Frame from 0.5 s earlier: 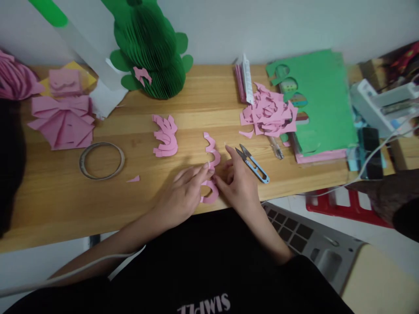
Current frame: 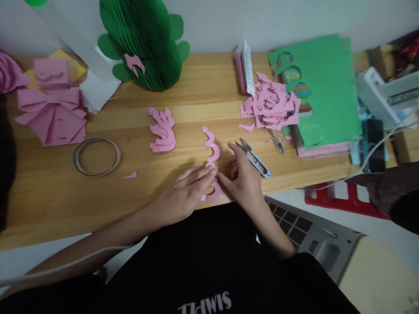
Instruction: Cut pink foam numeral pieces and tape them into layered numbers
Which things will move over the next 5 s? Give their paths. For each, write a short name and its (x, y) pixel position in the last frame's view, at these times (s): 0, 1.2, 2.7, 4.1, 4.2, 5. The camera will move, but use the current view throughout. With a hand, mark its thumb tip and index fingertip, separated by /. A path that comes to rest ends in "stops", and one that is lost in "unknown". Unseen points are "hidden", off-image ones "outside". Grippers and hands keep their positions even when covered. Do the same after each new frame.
left hand: (200, 188)/(220, 169) (200, 190)/(217, 160) (199, 189)/(216, 162) (201, 192)/(220, 173) (202, 194)/(220, 188) (204, 199)/(217, 196)
right hand: (216, 172)/(223, 145) (217, 174)/(216, 179) (215, 173)/(222, 178) (225, 169)/(228, 177) (227, 176)/(230, 183) (222, 191)/(222, 195)

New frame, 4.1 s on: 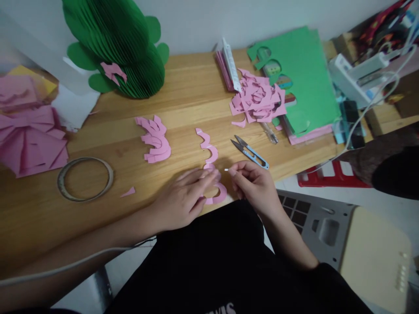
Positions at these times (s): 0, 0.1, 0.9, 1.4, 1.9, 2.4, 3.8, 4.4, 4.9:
pink figure-eight cutout: (215, 188) (217, 187) (216, 183) (215, 180) (214, 181) (215, 182) (214, 195) (210, 179) (184, 142)
pink folded three/eight cutout: (208, 146) (208, 146) (208, 146) (208, 146) (208, 146) (208, 146) (208, 146) (212, 140) (218, 152)
left hand: (205, 196)/(223, 174) (207, 197)/(224, 188) (209, 202)/(221, 197) (211, 204)/(221, 195) (209, 206)/(217, 201) (209, 206)/(221, 197) (200, 190)/(211, 190) (192, 176)/(198, 165) (169, 142)/(170, 133)
right hand: (227, 169)/(230, 176) (230, 175)/(233, 182) (226, 191)/(227, 195) (224, 191)/(226, 195) (224, 191)/(227, 195) (226, 190)/(233, 197) (227, 155)/(229, 161) (217, 144)/(220, 152) (221, 155)/(220, 163)

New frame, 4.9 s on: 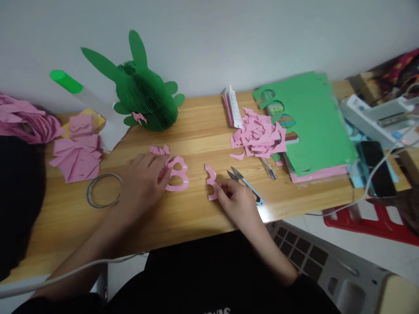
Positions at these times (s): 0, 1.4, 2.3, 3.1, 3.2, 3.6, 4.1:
pink figure-eight cutout: (177, 174) (173, 165) stops
pink folded three/eight cutout: (211, 181) (202, 175) (204, 185) (210, 182) (210, 182) (211, 184) (212, 186)
left hand: (170, 169)/(172, 161) (192, 183)/(199, 174) (205, 186)/(205, 172) (210, 186)/(213, 170) (210, 185)/(214, 171) (211, 184)/(218, 177) (207, 187)/(214, 173)
right hand: (214, 185)/(214, 191) (203, 179)/(202, 188) (213, 183)/(214, 181) (220, 181)/(217, 181) (220, 182)/(216, 181) (221, 184)/(214, 182) (223, 183)/(218, 184)

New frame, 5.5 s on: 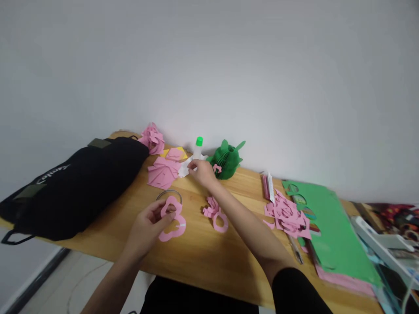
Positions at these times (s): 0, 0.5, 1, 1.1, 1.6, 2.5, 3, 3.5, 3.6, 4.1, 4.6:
pink folded three/eight cutout: (172, 218) (189, 208) (218, 215) (220, 216) (226, 219) (225, 218) (226, 218) (227, 218) (226, 218) (225, 217) (189, 206)
left hand: (174, 211)/(170, 202) (195, 206)/(190, 196) (227, 216)/(221, 207) (230, 219)/(223, 209) (236, 220)/(230, 213) (241, 224)/(235, 223) (243, 226)/(239, 225) (243, 226)/(239, 226) (243, 226)/(239, 226) (239, 224)/(235, 227) (198, 204)/(191, 205)
right hand: (186, 166)/(186, 164) (211, 195)/(207, 195) (234, 219)/(231, 223) (235, 221)/(233, 223) (243, 229)/(247, 223) (255, 240)/(252, 232) (256, 240)/(254, 237) (256, 239)/(253, 235) (256, 239)/(253, 235) (250, 232)/(249, 234) (224, 202)/(223, 206)

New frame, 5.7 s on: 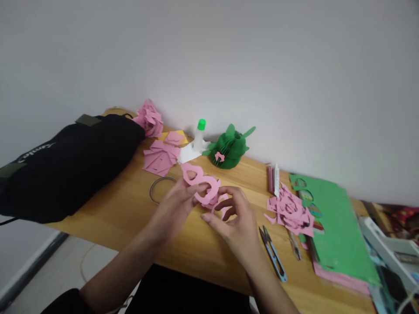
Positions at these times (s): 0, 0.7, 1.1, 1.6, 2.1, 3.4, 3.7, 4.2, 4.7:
pink folded three/eight cutout: (201, 185) (262, 205) (266, 214) (271, 219) (270, 217) (266, 220) (267, 219) (271, 222) (273, 238)
left hand: (205, 187)/(203, 179) (263, 212)/(260, 205) (272, 213)/(265, 211) (277, 214)/(271, 218) (278, 213)/(270, 215) (272, 221)/(266, 230) (271, 220)/(266, 227) (271, 211)/(272, 215) (274, 222)/(277, 234)
right hand: (201, 212)/(215, 196) (272, 223)/(271, 225) (273, 230)/(275, 235) (272, 235)/(281, 228) (276, 227)/(282, 228) (268, 232)/(266, 240) (269, 231)/(265, 245) (279, 228)/(277, 227) (286, 225)/(279, 219)

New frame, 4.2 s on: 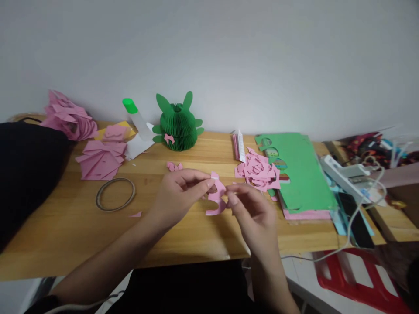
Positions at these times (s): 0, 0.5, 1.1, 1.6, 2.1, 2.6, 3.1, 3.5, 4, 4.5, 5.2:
pink folded three/eight cutout: (217, 194) (212, 211) (213, 205) (216, 204) (222, 188) (211, 207) (150, 194) (109, 200) (113, 189) (174, 206) (195, 218)
left hand: (215, 182)/(216, 186) (213, 193)/(218, 204) (212, 194)/(219, 204) (213, 193)/(216, 212) (212, 193)/(216, 207) (211, 194)/(219, 208) (140, 182)/(147, 188) (100, 190)/(103, 193) (105, 180)/(109, 182) (173, 189)/(178, 189) (187, 203)/(197, 205)
right hand: (227, 196)/(225, 195) (226, 193)/(215, 189) (228, 198)/(222, 195) (225, 196)/(223, 192) (226, 195)/(222, 193) (223, 193)/(218, 193) (168, 152)/(165, 157) (141, 142)/(135, 146) (110, 174)/(128, 186) (181, 189)/(183, 196) (202, 198)/(205, 203)

